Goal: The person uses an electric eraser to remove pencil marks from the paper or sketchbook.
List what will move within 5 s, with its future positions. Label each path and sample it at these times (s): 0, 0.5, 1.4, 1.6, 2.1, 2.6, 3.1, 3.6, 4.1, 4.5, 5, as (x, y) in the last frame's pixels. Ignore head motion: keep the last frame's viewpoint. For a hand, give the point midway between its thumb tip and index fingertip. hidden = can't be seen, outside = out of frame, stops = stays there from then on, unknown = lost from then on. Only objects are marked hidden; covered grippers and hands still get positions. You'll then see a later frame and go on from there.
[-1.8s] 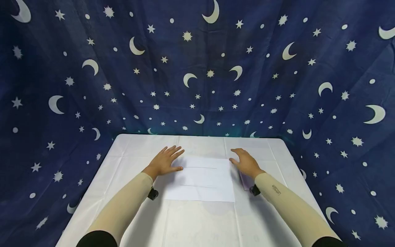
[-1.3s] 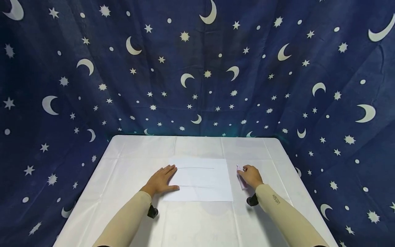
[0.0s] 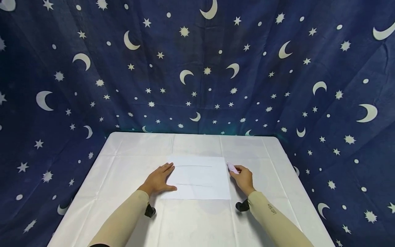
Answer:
light purple electric eraser: (233, 169) (230, 165) (224, 160) (223, 160) (221, 164) (220, 168) stops
right hand: (234, 170) (230, 166) (226, 160) (224, 161) (223, 164) (222, 169) stops

